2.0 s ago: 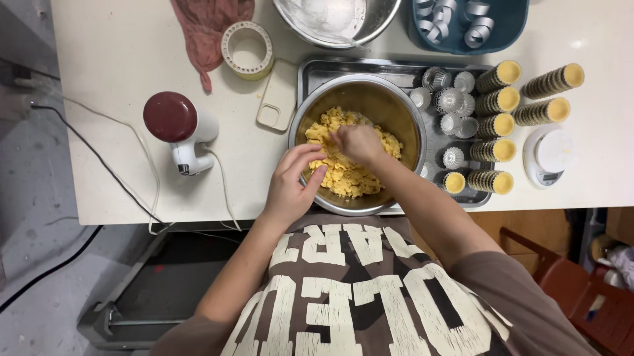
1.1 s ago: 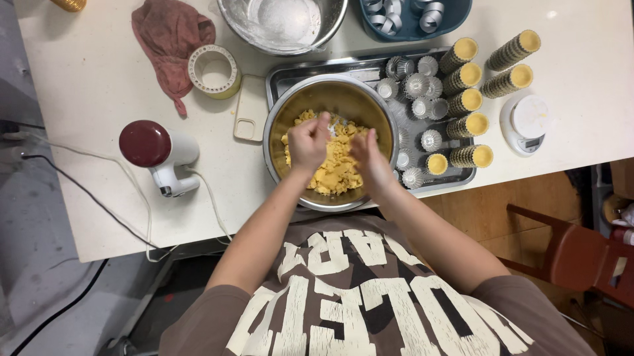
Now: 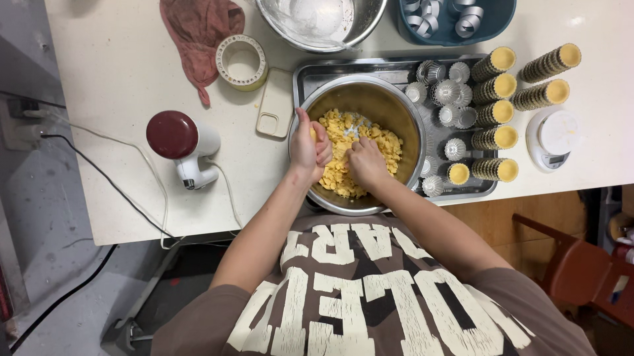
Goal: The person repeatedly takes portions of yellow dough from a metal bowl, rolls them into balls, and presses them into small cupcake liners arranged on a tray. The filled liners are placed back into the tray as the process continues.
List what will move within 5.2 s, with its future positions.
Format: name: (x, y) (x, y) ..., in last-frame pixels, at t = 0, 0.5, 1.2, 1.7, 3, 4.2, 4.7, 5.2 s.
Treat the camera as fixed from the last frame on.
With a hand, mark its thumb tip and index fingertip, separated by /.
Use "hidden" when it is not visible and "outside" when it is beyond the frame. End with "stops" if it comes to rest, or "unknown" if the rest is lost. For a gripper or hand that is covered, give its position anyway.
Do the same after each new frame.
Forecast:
yellow dough portion: (314, 134) (348, 146) (353, 148) (384, 137) (311, 140) (351, 144) (362, 144) (373, 143)
left hand: (295, 111)/(318, 137) (325, 116)/(351, 123) (328, 121)/(360, 130) (317, 120)/(363, 122) (300, 116)/(312, 120) (333, 116)/(356, 120) (321, 118)/(352, 105) (366, 157)/(355, 104)
right hand: (348, 164)/(351, 158) (357, 153)/(364, 139) (351, 164)/(365, 111) (381, 111)/(368, 125) (329, 171)/(329, 152) (354, 161)/(369, 117) (363, 141)/(342, 111) (401, 89)/(380, 113)

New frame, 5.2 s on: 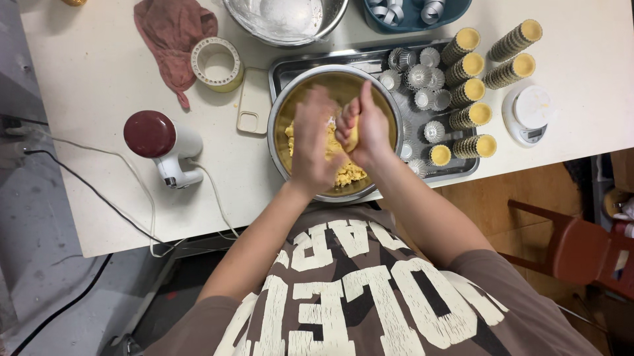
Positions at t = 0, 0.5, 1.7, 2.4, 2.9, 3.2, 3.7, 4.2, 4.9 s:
yellow dough portion: (351, 136) hidden hidden (334, 144) (339, 144) (340, 144) (336, 145) (342, 151) (358, 154)
left hand: (339, 148)/(325, 97) (343, 118)/(331, 90) (366, 153)/(348, 61) (327, 140)/(309, 119) (334, 152)/(334, 146) (332, 147)/(333, 141) (334, 147)/(334, 141) (344, 158)/(341, 142) (347, 159)/(347, 142)
right hand: (373, 81)/(355, 106) (386, 121)/(341, 116) (388, 130)/(353, 51) (363, 112)/(343, 106) (347, 146)/(343, 146) (347, 145)/(342, 144) (345, 143)/(342, 145) (350, 151)/(350, 150) (363, 158)/(362, 150)

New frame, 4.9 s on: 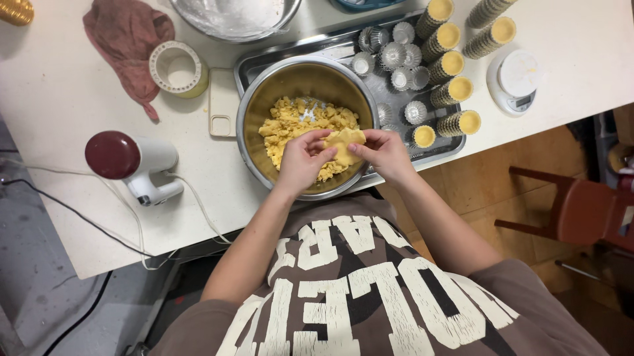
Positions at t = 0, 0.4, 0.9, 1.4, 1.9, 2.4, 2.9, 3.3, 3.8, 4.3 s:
yellow dough portion: (345, 144) (379, 146) (473, 125) (479, 116) (478, 96) (480, 97) (478, 93) (491, 83) outside (416, 47)
fluted metal tart mold: (401, 78) (401, 78) (401, 78) (401, 78) (401, 78) (392, 82) (411, 74) (420, 74) (392, 85) (361, 96)
fluted metal tart mold: hidden (390, 114) (385, 117) (380, 119) (380, 114) (379, 109) stops
left hand: (335, 150)/(332, 133) (369, 150)/(366, 131) (416, 119)/(413, 110) (394, 136)/(393, 135) (395, 105)/(399, 90) (392, 98)/(382, 93) (406, 77)/(404, 79) (403, 77)/(408, 78) (465, 85)/(471, 81) (337, 97)/(357, 93)
right hand: (351, 147)/(349, 140) (383, 147)/(381, 140) (484, 124)/(478, 113) (490, 115)/(482, 104) (489, 98)/(483, 90) (490, 98)/(485, 89) (490, 94)/(485, 84) (502, 81)/(495, 70) outside (433, 42)/(418, 33)

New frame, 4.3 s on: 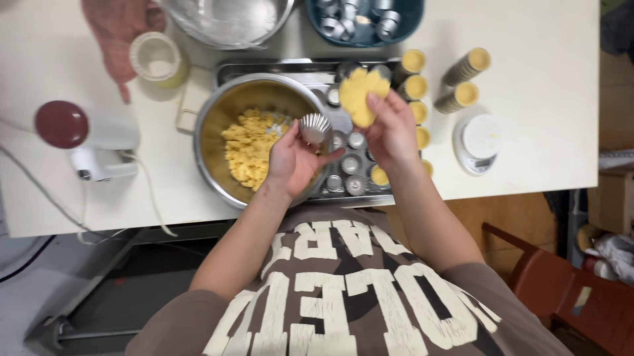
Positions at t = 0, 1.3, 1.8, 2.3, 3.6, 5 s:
yellow dough portion: (363, 95) (234, 146) (244, 147) (251, 152) (256, 157) (257, 154)
fluted metal tart mold: (315, 128) hidden (244, 149) (251, 154) (256, 157) (257, 155)
left hand: (294, 123)/(312, 123) (196, 126)/(238, 118) (233, 145)/(235, 144) (241, 150)/(242, 141) (247, 155)/(247, 150) (249, 156)/(246, 155)
right hand: (376, 95)/(368, 84) (233, 147)/(242, 137) (247, 144)/(249, 148) (253, 150)/(257, 157) (255, 157)/(256, 155) (261, 152)/(258, 145)

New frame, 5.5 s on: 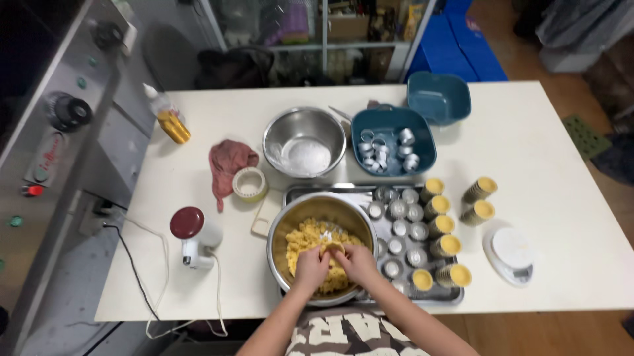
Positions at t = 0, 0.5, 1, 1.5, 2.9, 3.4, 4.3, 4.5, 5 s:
yellow dough portion: (334, 251) (327, 248) (328, 252) (331, 264) (354, 277) (347, 273) (348, 266) stops
fluted metal tart mold: (334, 252) (327, 248) (328, 252) (331, 263) (354, 276) (347, 272) (349, 264) stops
left hand: (330, 250)/(327, 252) (324, 247)/(320, 245) (325, 250)/(321, 254) (326, 256)/(325, 252) (345, 271)/(345, 256) (343, 274)/(343, 266) (344, 266)/(346, 259) (340, 265)/(342, 256) (340, 260)/(341, 255)
right hand: (336, 252)/(335, 249) (328, 247)/(326, 249) (333, 249)/(330, 250) (340, 262)/(340, 260) (351, 276)/(349, 266) (355, 267)/(354, 262) (351, 266)/(348, 262) stops

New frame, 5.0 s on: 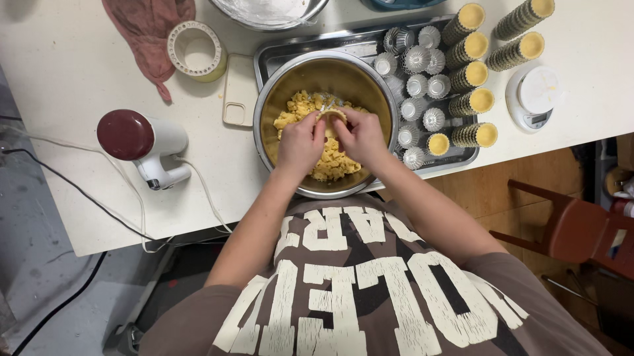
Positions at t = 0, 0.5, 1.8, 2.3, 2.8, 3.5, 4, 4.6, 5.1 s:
right hand: (333, 122)/(328, 121) (335, 131)/(325, 122) (340, 121)/(331, 115) (338, 129)/(329, 118) (341, 123)/(333, 109) (340, 118)/(335, 102) (332, 122)/(325, 107) (335, 118)/(326, 102) (334, 118)/(325, 107)

